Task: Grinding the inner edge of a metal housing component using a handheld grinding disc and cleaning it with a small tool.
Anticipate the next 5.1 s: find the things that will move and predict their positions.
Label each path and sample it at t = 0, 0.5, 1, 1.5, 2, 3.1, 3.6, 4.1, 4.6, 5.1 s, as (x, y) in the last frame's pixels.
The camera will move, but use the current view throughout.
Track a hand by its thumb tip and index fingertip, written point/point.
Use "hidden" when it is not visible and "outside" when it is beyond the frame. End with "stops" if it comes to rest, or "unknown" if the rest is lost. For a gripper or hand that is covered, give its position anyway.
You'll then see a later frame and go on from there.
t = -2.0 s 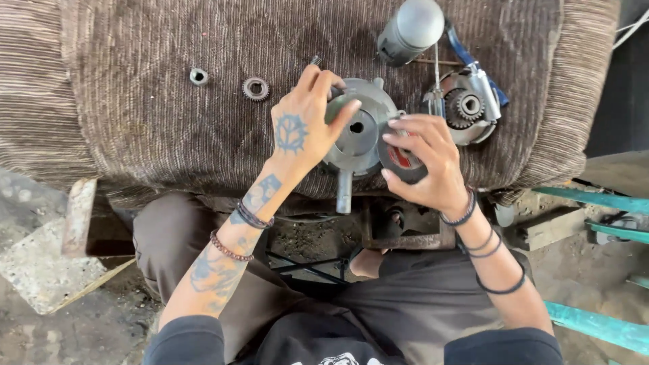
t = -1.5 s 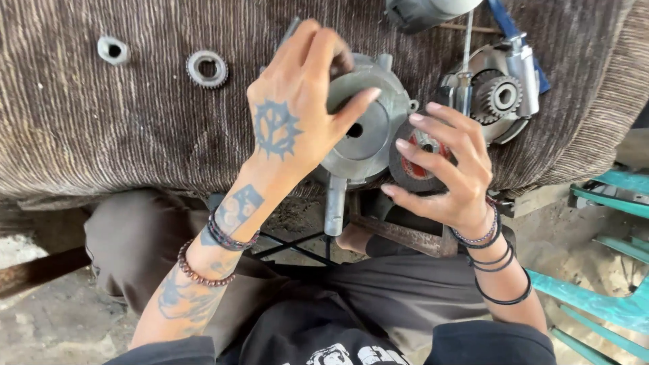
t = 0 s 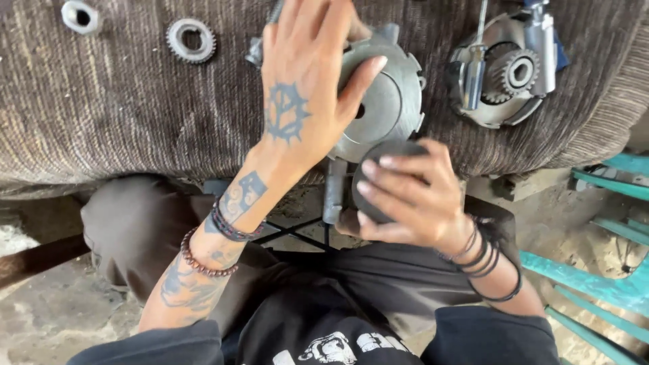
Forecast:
grinding disc with red label: (393, 182) (432, 176) (408, 190) (429, 193) (405, 157) (433, 137) (433, 143) (415, 152) (410, 158) (406, 165)
tabbed metal ring plate: (367, 101) (366, 107) (378, 134) (370, 94) (371, 97) (371, 74) (372, 77) (368, 80) (370, 78) (369, 85)
left hand: (391, 47)/(355, 44) (385, 56)/(344, 52) (395, 99)/(357, 70) (393, 38)/(337, 33) (401, 45)/(363, 33) (382, 21)/(354, 16) (382, 25)/(356, 10) (381, 23)/(350, 22) (385, 23)/(350, 25) (385, 29)/(357, 22)
right hand: (367, 197)/(373, 179) (400, 204)/(410, 184) (388, 233)/(401, 213) (407, 230)/(424, 203) (362, 180)/(373, 153) (372, 179)/(382, 153) (381, 178)/(394, 150) (372, 172)/(389, 146) (371, 173)/(384, 148) (374, 176)/(382, 149)

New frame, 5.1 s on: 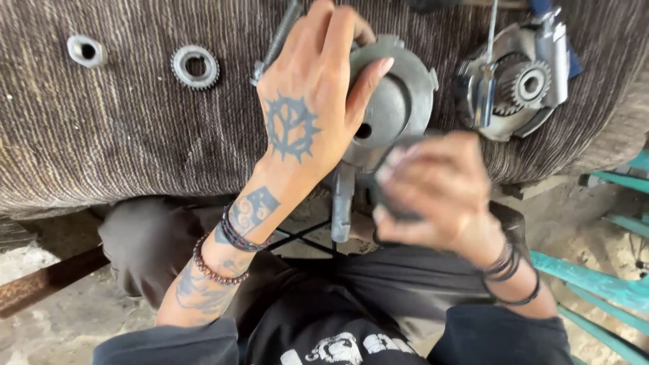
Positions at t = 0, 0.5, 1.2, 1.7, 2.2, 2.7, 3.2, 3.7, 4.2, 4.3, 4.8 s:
grinding disc with red label: (416, 176) (407, 177) (400, 180) (509, 138) (474, 71) (470, 67) stops
tabbed metal ring plate: (377, 104) (382, 101) (371, 100) (367, 91) (379, 107) (380, 135) (382, 133) (377, 143) (370, 138) stops
small blue-handled brush: (563, 43) (563, 43) (563, 43) (563, 43) (563, 43) (563, 43) (563, 43) (565, 9) (621, 53) (473, 150) (430, 164)
left hand: (393, 49)/(364, 39) (397, 52)/(355, 51) (386, 43)/(346, 8) (368, 37)/(352, 48) (372, 45)/(350, 50) (396, 131)/(371, 39) (385, 191)/(339, 70) (371, 200)/(339, 79) (374, 197)/(323, 64) (374, 196)/(319, 65) (373, 196)/(300, 61)
right hand: (384, 190)/(391, 163) (377, 196)/(386, 166) (362, 197)/(374, 168) (471, 157)/(496, 123) (479, 103)/(506, 58) (569, 52)/(579, 34) (580, 68)/(583, 39) outside (621, 1)/outside (498, 87)/(445, 74) (446, 125)/(416, 115)

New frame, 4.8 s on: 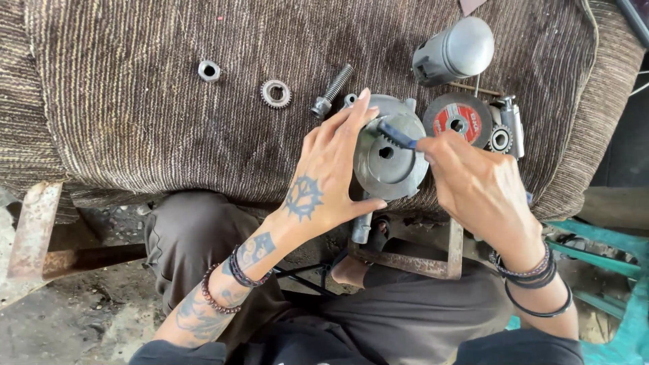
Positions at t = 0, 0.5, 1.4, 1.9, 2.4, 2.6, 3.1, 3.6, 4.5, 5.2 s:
small blue-handled brush: (446, 157) (426, 175) (427, 210) (463, 197) (471, 187) (469, 190) (471, 181) (471, 185) (465, 164) (439, 186)
left hand: (388, 209)/(361, 96) (388, 207)/(361, 99) (383, 204)/(373, 117) (401, 209)/(376, 117) (392, 207)/(379, 122) (393, 206)/(380, 122) (390, 206)/(384, 119) (396, 208)/(384, 116) (401, 212)/(376, 114) (397, 212)/(373, 112)
right hand: (446, 155)/(426, 145) (414, 167)/(386, 154) (410, 210)/(392, 193) (444, 197)/(433, 186) (452, 183)/(441, 172) (446, 182)/(434, 169) (451, 169)/(441, 161) (451, 171)/(440, 157) (434, 149)/(425, 136) (411, 179)/(397, 164)

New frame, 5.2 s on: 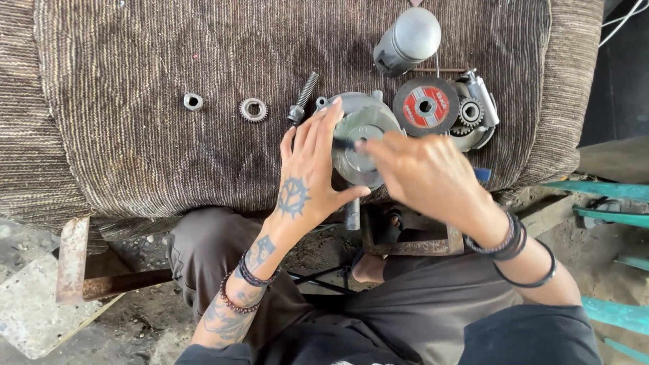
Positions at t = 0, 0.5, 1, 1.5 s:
tabbed metal ring plate: (366, 148) (368, 147) (388, 152) (485, 117)
small blue-handled brush: (406, 159) (432, 198) (442, 129) (596, 124)
left hand: (378, 192)/(337, 106) (374, 193)/(337, 105) (383, 179)/(380, 111) (423, 133)/(450, 76)
right hand: (384, 159)/(368, 148) (412, 199)/(394, 185) (417, 138)/(422, 128) (544, 118)/(529, 126)

